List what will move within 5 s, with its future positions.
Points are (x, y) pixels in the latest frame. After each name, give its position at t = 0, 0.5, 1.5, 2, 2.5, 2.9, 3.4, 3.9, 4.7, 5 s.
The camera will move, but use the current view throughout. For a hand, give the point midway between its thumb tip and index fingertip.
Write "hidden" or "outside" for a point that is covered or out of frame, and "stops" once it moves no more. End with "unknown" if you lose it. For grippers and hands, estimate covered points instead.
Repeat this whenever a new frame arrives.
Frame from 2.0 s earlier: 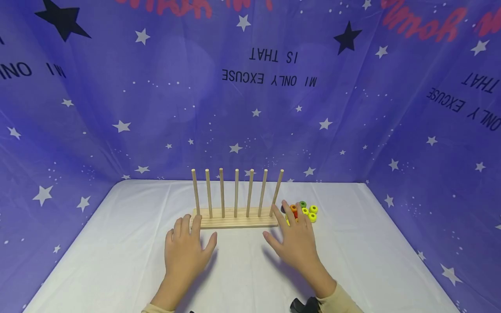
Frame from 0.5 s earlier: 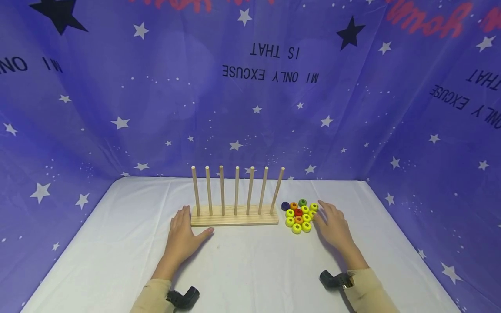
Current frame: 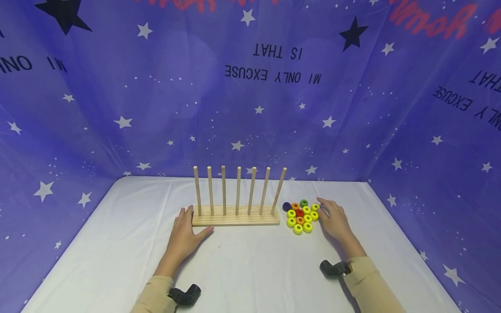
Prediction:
yellow ring bead: (315, 208) (315, 208) (315, 207) (319, 203) (314, 185) (304, 169) (285, 154) (252, 153) (200, 160) (195, 163)
right hand: (318, 204) (317, 204) (315, 206) (318, 203) (313, 185) (303, 168) (282, 154) (249, 152) (196, 161) (191, 164)

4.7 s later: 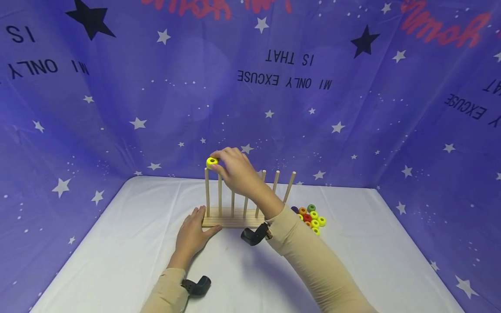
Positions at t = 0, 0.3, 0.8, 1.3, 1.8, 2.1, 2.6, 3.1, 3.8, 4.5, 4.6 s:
yellow ring bead: (211, 162) (207, 164) (206, 167) (206, 169) stops
right hand: (208, 162) (203, 165) (202, 168) (202, 169) (202, 170) stops

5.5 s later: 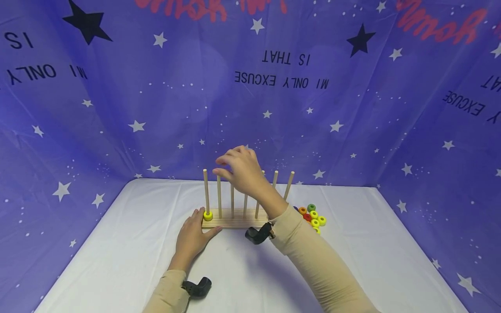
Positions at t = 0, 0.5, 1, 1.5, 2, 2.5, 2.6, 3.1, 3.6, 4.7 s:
yellow ring bead: (322, 220) (322, 220) (322, 220) (322, 220) (322, 220) (322, 220) (322, 220) (323, 219) (326, 215) (317, 176)
right hand: (213, 168) (245, 158) (302, 164) (328, 190) (325, 208) (322, 217) (321, 218) (320, 219) (324, 215) (314, 176)

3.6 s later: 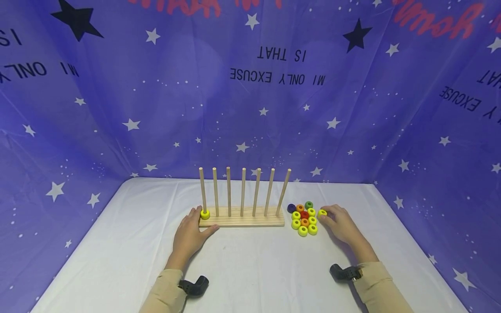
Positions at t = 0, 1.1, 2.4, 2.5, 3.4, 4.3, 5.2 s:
yellow ring bead: (323, 213) (312, 173) (237, 154) (229, 156) (201, 165) (201, 169) (200, 170)
right hand: (321, 213) (311, 174) (234, 153) (225, 156) (196, 167) stops

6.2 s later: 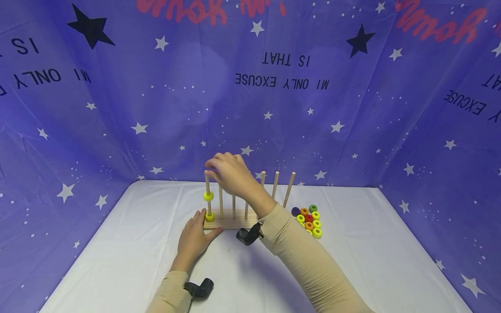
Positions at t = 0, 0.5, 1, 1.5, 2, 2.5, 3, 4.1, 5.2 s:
yellow ring bead: (208, 197) (210, 212) stops
right hand: (203, 171) (206, 169) (226, 160) (272, 153) (307, 166) (319, 187) (322, 202) (318, 224) (316, 234)

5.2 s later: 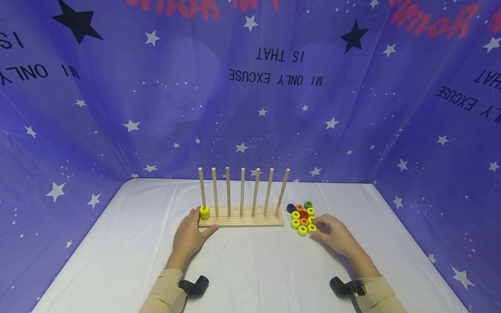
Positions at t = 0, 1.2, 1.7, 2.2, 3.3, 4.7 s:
yellow ring bead: (312, 229) (311, 229) (317, 226) (321, 193) (280, 150) (199, 166)
right hand: (311, 230) (308, 231) (314, 227) (316, 194) (275, 151) (193, 168)

